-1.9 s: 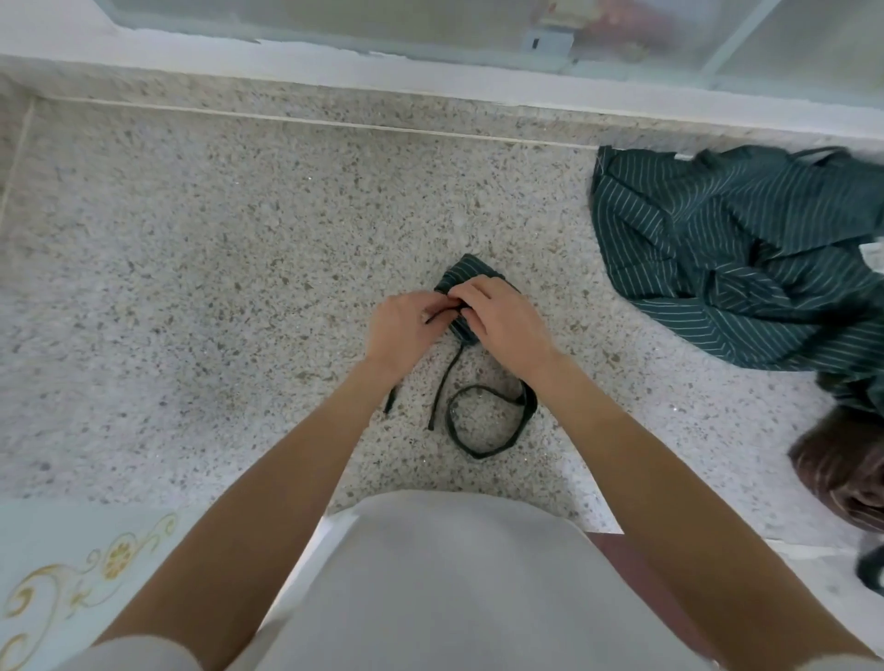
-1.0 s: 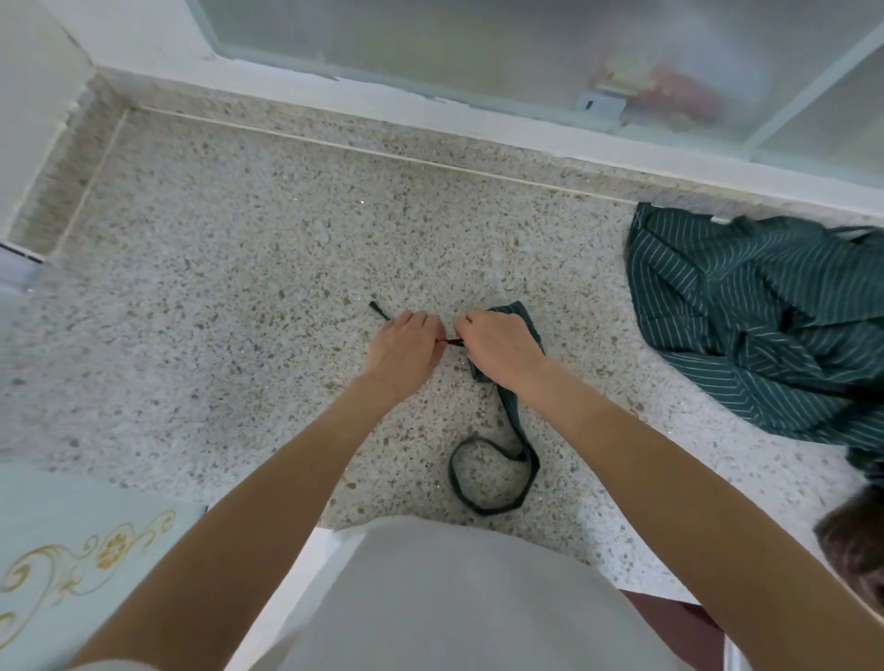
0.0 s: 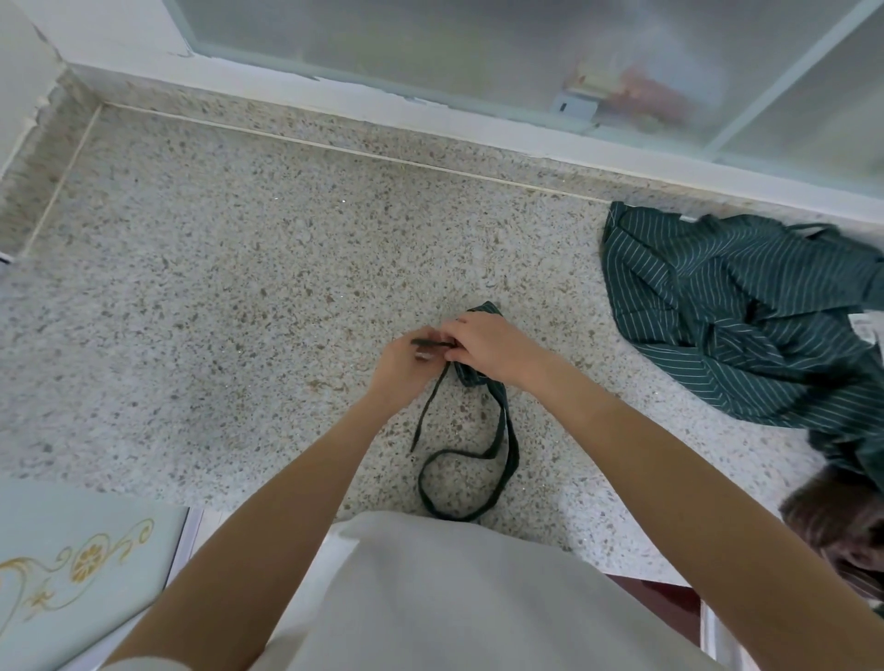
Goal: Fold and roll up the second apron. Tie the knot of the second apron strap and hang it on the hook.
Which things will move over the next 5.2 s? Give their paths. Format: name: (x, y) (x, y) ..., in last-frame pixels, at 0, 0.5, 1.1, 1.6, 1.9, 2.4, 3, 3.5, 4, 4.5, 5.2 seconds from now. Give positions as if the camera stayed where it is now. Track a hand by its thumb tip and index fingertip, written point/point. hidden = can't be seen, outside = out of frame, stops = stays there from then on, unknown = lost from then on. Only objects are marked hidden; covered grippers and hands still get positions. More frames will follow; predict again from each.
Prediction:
rolled green striped apron: (482, 349) (482, 345) (460, 343) (443, 349) (441, 350) (440, 350) (426, 361) (456, 450) outside outside hidden
left hand: (442, 357)/(449, 349) (439, 353)/(442, 351) (427, 346)/(429, 340) (408, 343)/(407, 353) (408, 343)/(414, 365) (381, 355)/(377, 359) (453, 507)/(448, 502) (469, 535)/(455, 530) outside unknown
right hand: (443, 349)/(448, 343) (464, 348)/(449, 340) (448, 346)/(435, 341) (437, 346)/(438, 339) (442, 342)/(444, 336) (454, 338)/(461, 331) (511, 484)/(482, 478) (566, 557)/(558, 540) outside unknown

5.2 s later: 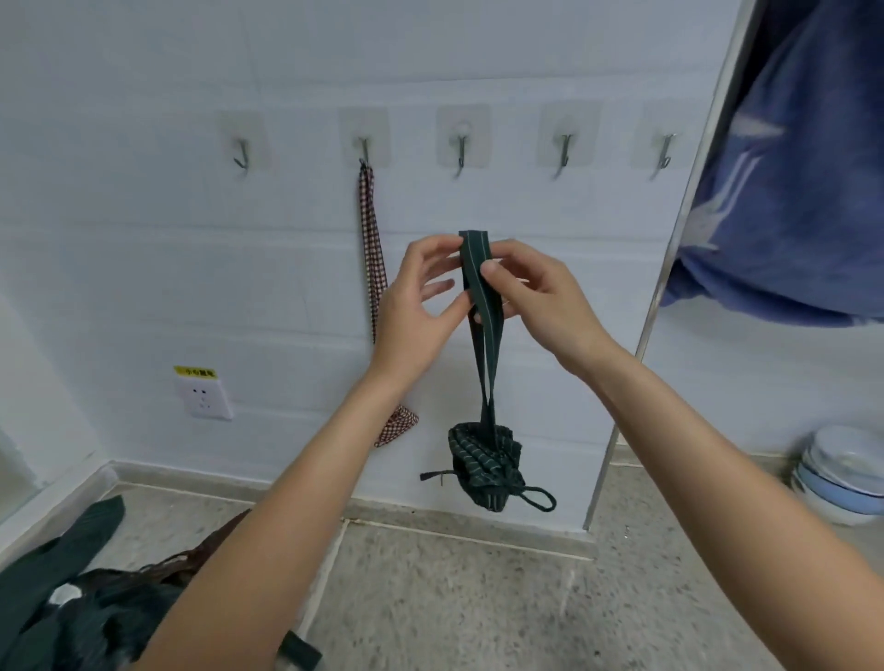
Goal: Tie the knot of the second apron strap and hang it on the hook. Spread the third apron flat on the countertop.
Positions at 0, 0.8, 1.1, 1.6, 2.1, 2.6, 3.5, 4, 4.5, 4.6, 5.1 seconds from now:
rolled green striped apron: (486, 457) (462, 398) (434, 377) (441, 387) (447, 401) (462, 406) (453, 400) (444, 415) hidden hidden hidden
green striped apron with white label: (76, 609) (76, 609) (76, 609) (76, 609) (76, 609) (76, 609) (76, 609) (76, 609) (76, 609) (76, 609) outside
left hand: (476, 289)/(460, 244) (458, 219)/(467, 187) (432, 186)/(442, 151) (448, 232)/(450, 209) (455, 400)/(438, 367) (434, 397)/(443, 374) (436, 411)/(427, 371) outside outside outside outside
right hand: (485, 264)/(466, 260) (487, 183)/(476, 174) (472, 151)/(458, 149) (468, 234)/(476, 222) (483, 385)/(469, 381) (464, 395)/(471, 381) (468, 419)/(478, 390) outside outside/(85, 670) (111, 669)/(54, 651) (41, 654)/outside

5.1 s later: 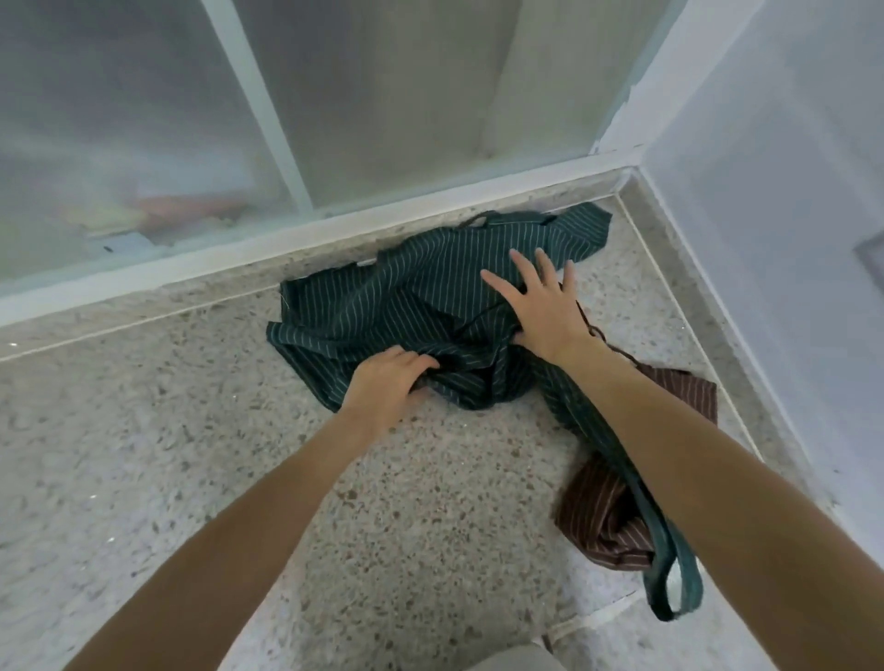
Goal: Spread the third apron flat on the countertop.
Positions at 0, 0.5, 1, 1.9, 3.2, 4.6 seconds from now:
green striped apron with white label: (435, 307) (457, 302) (528, 283) (192, 556) (146, 556) outside
left hand: (429, 385)/(437, 352) (405, 309)/(386, 262) (428, 352)/(415, 294) outside outside outside
right hand: (509, 337)/(488, 263) (501, 288)/(506, 256) (641, 309)/(639, 258) outside/(134, 653) (123, 648)/(169, 536) outside

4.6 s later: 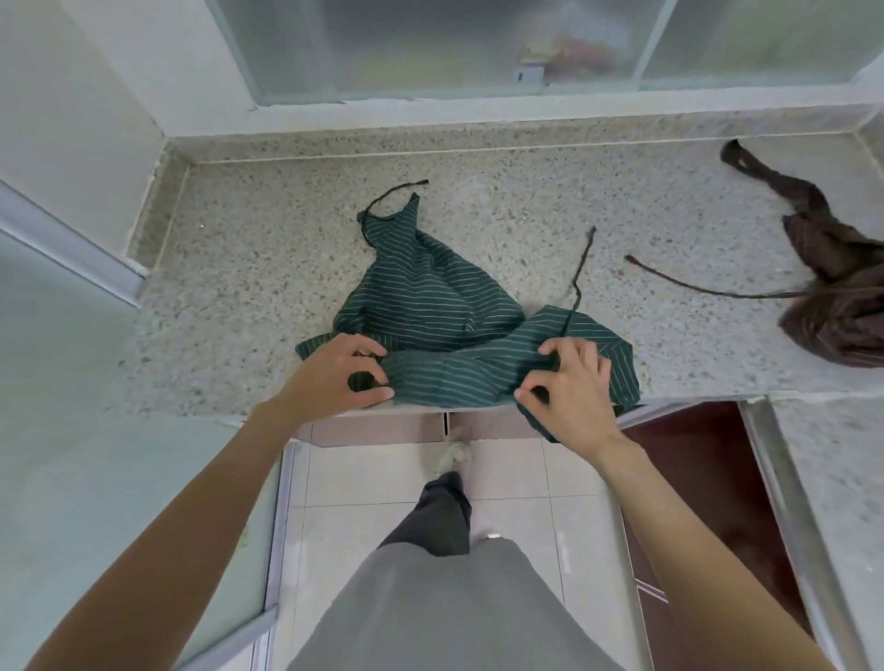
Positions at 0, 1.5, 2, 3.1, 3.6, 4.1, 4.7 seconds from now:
green striped apron with white label: (449, 339) (427, 307) (419, 283) (440, 268) (428, 267) (439, 275) (448, 257)
left hand: (390, 388)/(383, 384) (413, 211)/(407, 198) (399, 172)/(398, 174) (410, 193)/(391, 172) (402, 196)/(379, 168) (508, 287)/(506, 245) (529, 267)/(542, 211)
right hand: (517, 394)/(527, 399) (455, 212)/(452, 205) (412, 205)/(418, 204) (494, 180)/(489, 170) (460, 193)/(469, 166) (578, 278)/(598, 273) (593, 265)/(591, 253)

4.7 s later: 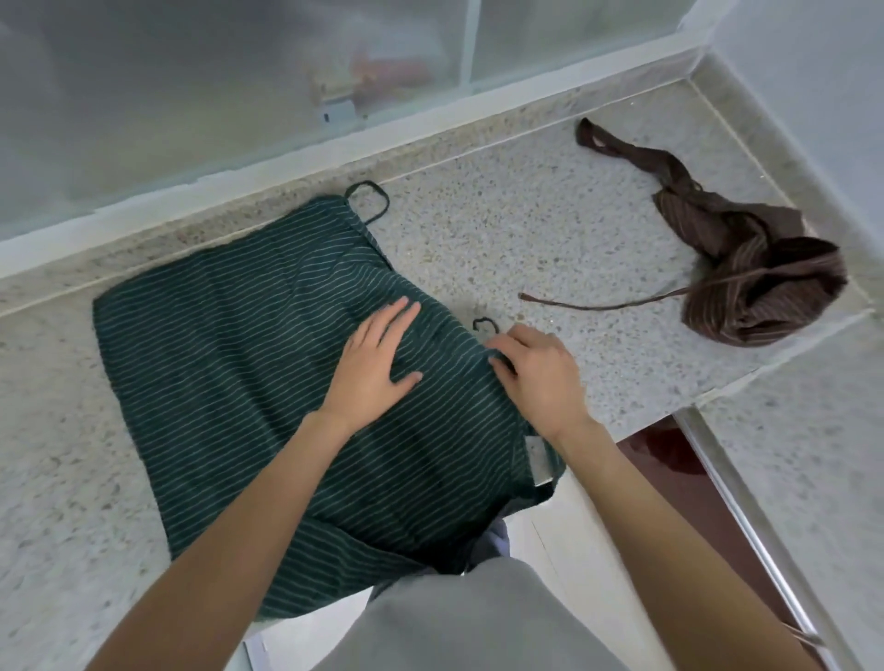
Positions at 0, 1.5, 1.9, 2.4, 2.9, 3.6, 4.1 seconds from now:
green striped apron with white label: (318, 408) (342, 376) (356, 371) (368, 368) (355, 390) (318, 438) (335, 478)
left hand: (422, 372)/(413, 303) (476, 353)/(443, 297) (468, 391)/(444, 320) (468, 371)/(445, 321) (401, 558)/(387, 536) (304, 646)/(291, 636) (300, 664)/(290, 662)
right hand: (493, 356)/(486, 343) (528, 241)/(529, 206) (522, 312)/(521, 273) (522, 287)/(522, 254) (467, 503)/(453, 484) (459, 559)/(448, 538) (518, 599)/(511, 549)

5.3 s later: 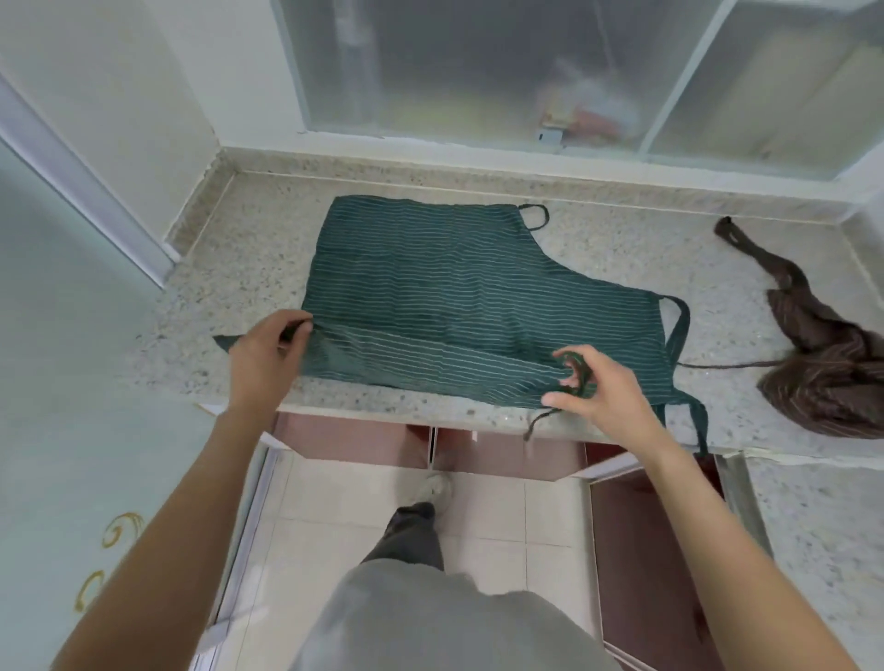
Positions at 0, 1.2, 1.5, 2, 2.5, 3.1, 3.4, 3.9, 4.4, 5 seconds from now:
green striped apron with white label: (456, 311) (439, 266) (441, 258) (443, 258) (435, 271) (471, 249) (459, 262) (459, 265) (467, 259) (456, 262)
left hand: (302, 325)/(305, 320) (366, 191)/(363, 194) (378, 195)/(375, 190) (462, 301)/(469, 253) (503, 292)/(490, 274) (606, 223)/(602, 219) (555, 303)/(555, 286) (545, 287)/(541, 285) (563, 301)/(558, 289) (494, 309)/(483, 291)
right hand: (545, 396)/(552, 366) (516, 195)/(524, 201) (515, 202)/(528, 195) (521, 313)/(534, 297) (604, 326)/(620, 318) (617, 308)/(624, 312) (618, 303)/(620, 308) (623, 309)/(625, 312) (628, 314)/(623, 302) (549, 332)/(547, 318)

